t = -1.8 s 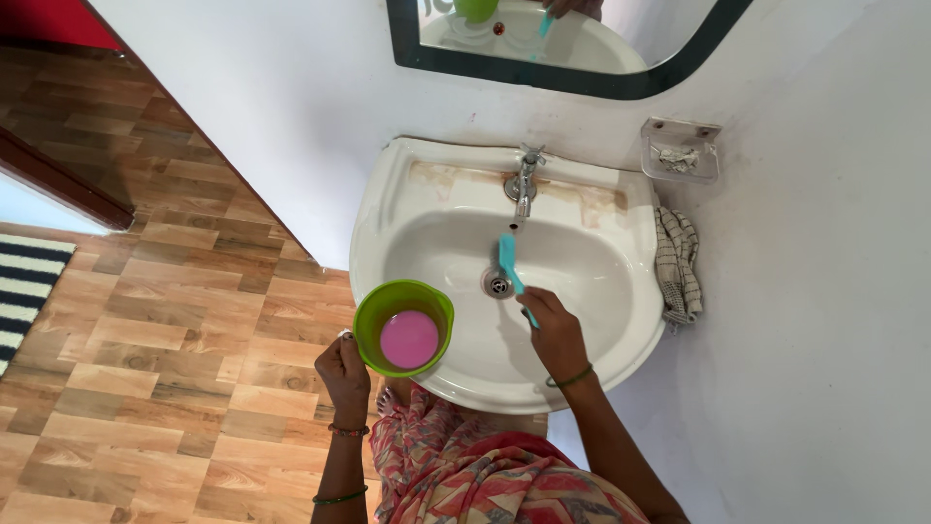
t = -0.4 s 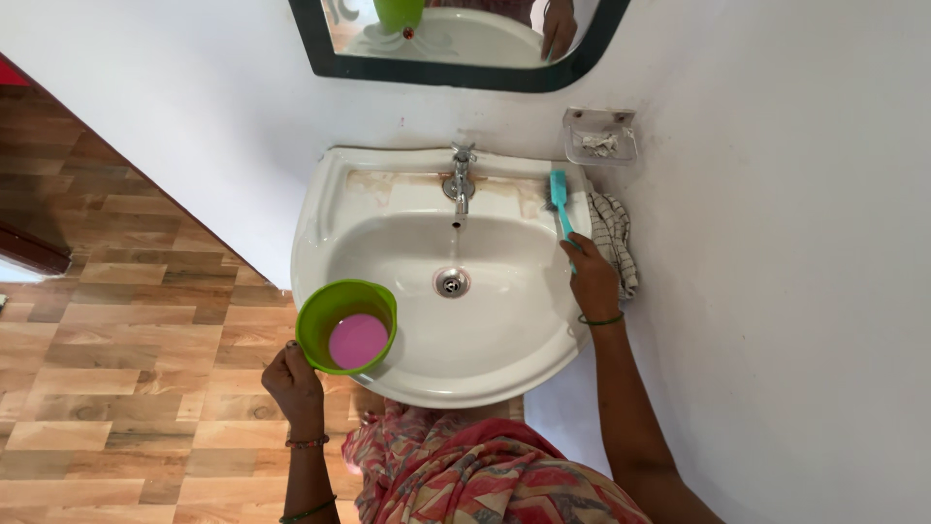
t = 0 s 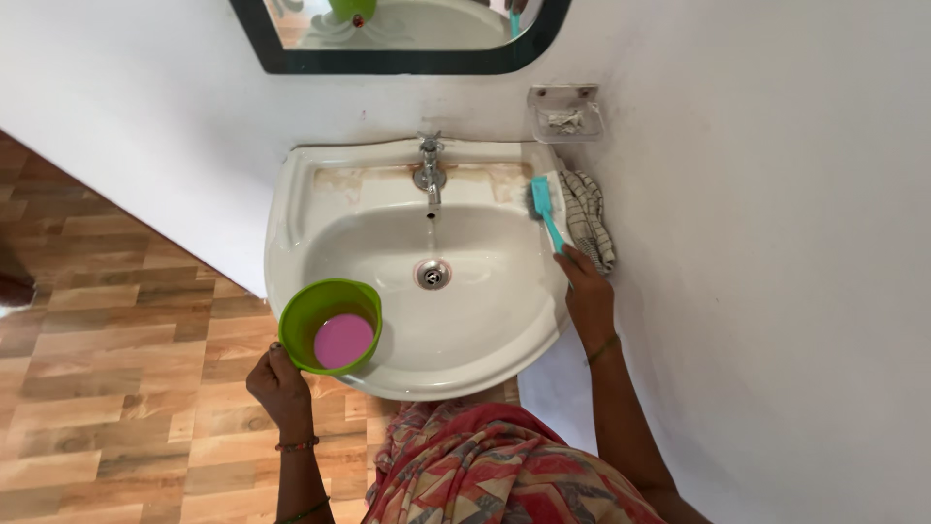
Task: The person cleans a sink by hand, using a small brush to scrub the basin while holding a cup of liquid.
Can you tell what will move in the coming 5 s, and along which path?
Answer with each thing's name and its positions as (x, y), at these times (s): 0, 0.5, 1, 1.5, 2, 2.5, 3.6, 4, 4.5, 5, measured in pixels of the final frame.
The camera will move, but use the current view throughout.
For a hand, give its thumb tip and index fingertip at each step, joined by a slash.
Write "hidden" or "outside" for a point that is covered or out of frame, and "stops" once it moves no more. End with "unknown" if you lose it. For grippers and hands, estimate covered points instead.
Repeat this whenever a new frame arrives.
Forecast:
green plastic mug: (330, 327) (325, 318) (312, 320) (293, 336) (247, 385) (234, 413) (267, 383) (299, 354) (343, 322) (351, 320)
turquoise scrub brush: (548, 217) (554, 261) (554, 298) (487, 336) (419, 322) (396, 315) (381, 288) (395, 284) (432, 291) (454, 306)
left hand: (273, 346)/(291, 376) (277, 335)/(295, 357) (258, 341)/(272, 370) (231, 361)/(254, 384) (184, 421)/(204, 453) (173, 453)/(195, 485) (209, 414)/(230, 439) (243, 379)/(261, 402) (292, 335)/(303, 359) (302, 331)/(315, 351)
right hand: (572, 275)/(556, 256) (589, 329)/(571, 309) (589, 361)/(569, 339) (531, 377)/(510, 362) (452, 364)/(441, 359) (419, 348)/(405, 328) (398, 292)/(392, 281) (411, 283)/(407, 272) (442, 313)/(434, 301) (460, 326)/(452, 313)

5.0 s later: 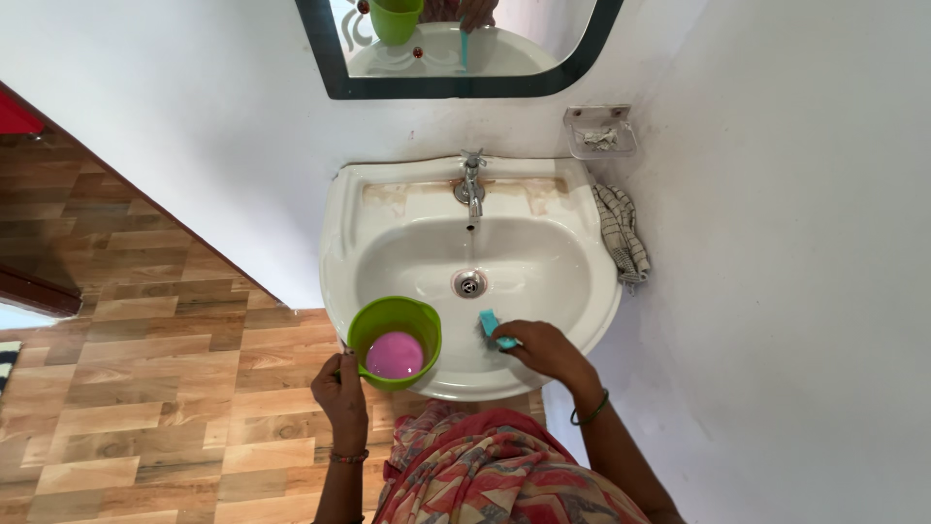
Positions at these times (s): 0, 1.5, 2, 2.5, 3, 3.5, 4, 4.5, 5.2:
turquoise scrub brush: (496, 329) (499, 338) (509, 334) (524, 336) (543, 328) (542, 307) (557, 302) (568, 289) (523, 270)
right hand: (503, 349)/(494, 335) (507, 364)/(501, 344) (516, 361)/(511, 343) (526, 362)/(521, 343) (556, 354)/(546, 341) (561, 339)/(547, 331) (569, 328)/(556, 320) (585, 305)/(569, 304) (554, 278)/(538, 277)

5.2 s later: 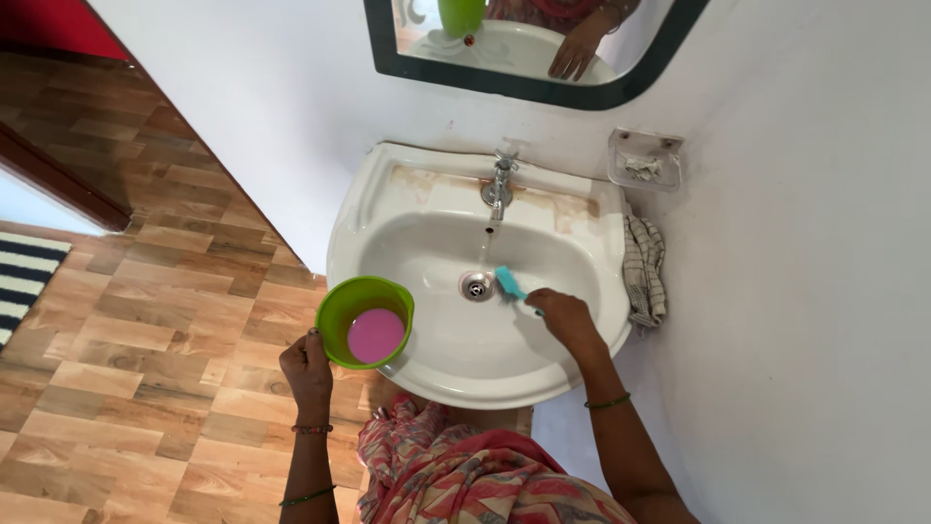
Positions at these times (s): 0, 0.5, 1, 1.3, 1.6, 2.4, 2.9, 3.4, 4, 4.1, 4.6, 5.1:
turquoise scrub brush: (516, 290) (500, 301) (474, 321) (500, 305) (489, 319) (464, 331) (462, 323) (485, 322) (463, 344) (439, 332) (449, 317) (450, 306)
left hand: (312, 331)/(322, 361) (314, 328)/(325, 359) (316, 327)/(325, 359) (315, 328)/(325, 359) (317, 330)/(327, 360) (315, 327)/(324, 359) (315, 322)/(323, 351) stops
right hand: (545, 305)/(531, 300) (519, 319)/(511, 308) (486, 345)/(479, 329) (499, 353)/(488, 333) (501, 358)/(486, 345) (478, 366)/(472, 351) (467, 367)/(466, 347) (474, 353)/(470, 338) (462, 376)/(461, 359) (450, 363)/(446, 347) (459, 350)/(453, 337) (456, 347)/(452, 330)

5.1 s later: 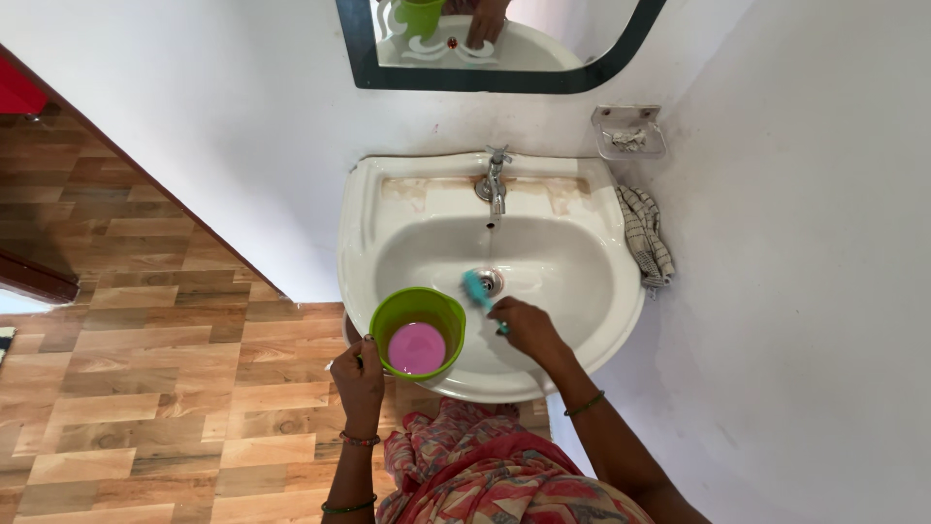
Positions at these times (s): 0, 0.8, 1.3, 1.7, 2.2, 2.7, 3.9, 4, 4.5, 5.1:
turquoise scrub brush: (484, 300) (504, 340) (491, 338) (490, 341) (509, 327) (507, 329) (522, 344) (522, 328) (538, 328) (565, 327)
right hand: (499, 337)/(492, 322) (517, 369)/(508, 350) (508, 371)/(500, 352) (508, 378)/(500, 360) (513, 367)/(501, 355) (515, 366)/(504, 349) (540, 372)/(529, 353) (534, 368)/(524, 350) (548, 360)/(535, 342) (581, 359)/(569, 344)

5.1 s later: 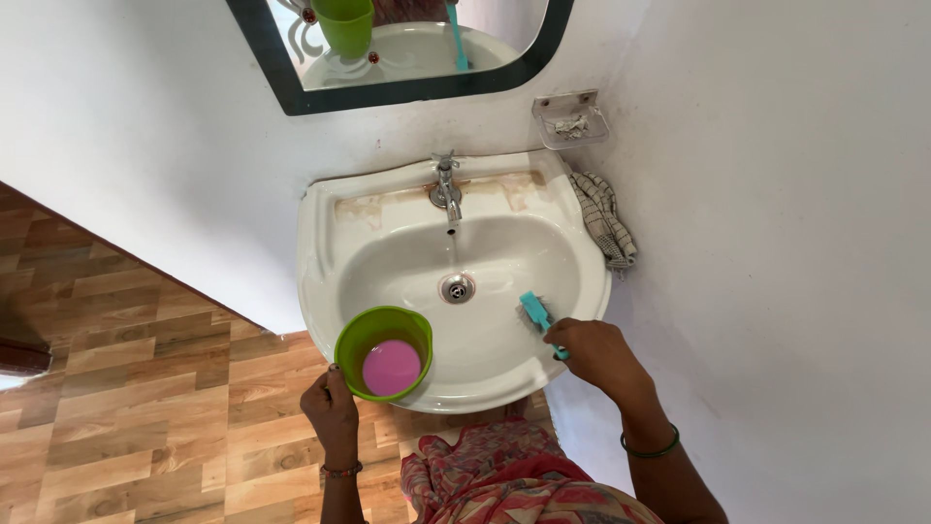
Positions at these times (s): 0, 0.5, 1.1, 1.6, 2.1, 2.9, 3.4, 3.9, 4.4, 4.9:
turquoise scrub brush: (543, 323) (536, 309) (528, 309) (506, 329) (463, 339) (414, 311) (462, 263) (511, 276) (475, 318) (490, 333)
right hand: (563, 353)/(550, 340) (562, 324)/(545, 323) (543, 332)/(530, 323) (523, 356)/(513, 338) (487, 364)/(473, 346) (442, 320)/(431, 307) (486, 283)/(477, 270) (527, 286)/(522, 276) (497, 348)/(488, 330) (494, 374)/(487, 351)

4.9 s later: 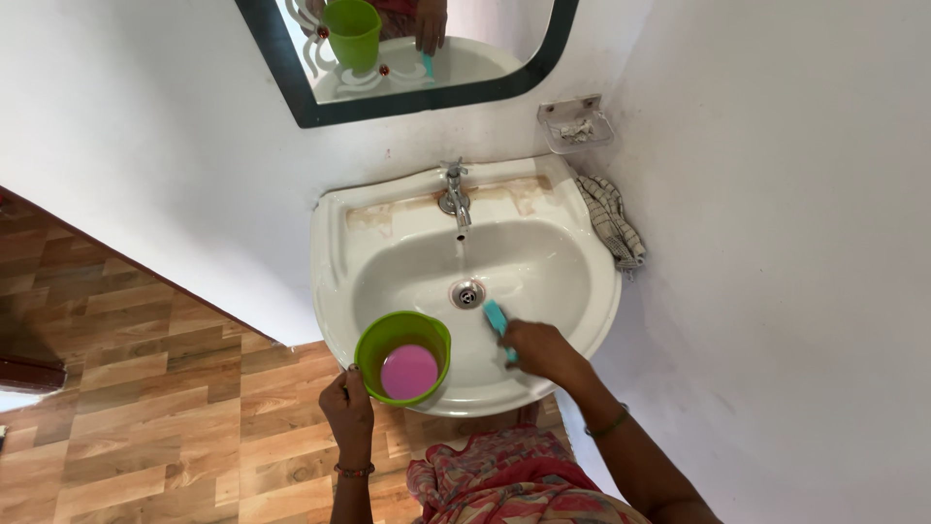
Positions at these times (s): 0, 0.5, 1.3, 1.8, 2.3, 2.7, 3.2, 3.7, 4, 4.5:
turquoise scrub brush: (502, 329) (505, 335) (498, 340) (493, 351) (501, 350) (504, 343) (502, 352) (501, 358) (514, 351) (530, 342)
right hand: (507, 368)/(500, 346) (511, 365)/(506, 345) (507, 378)/(500, 361) (507, 377)/(499, 356) (509, 385)/(502, 363) (509, 380)/(505, 358) (505, 372)/(502, 349) (515, 381)/(506, 361) (524, 379)/(515, 360) (541, 365)/(532, 349)

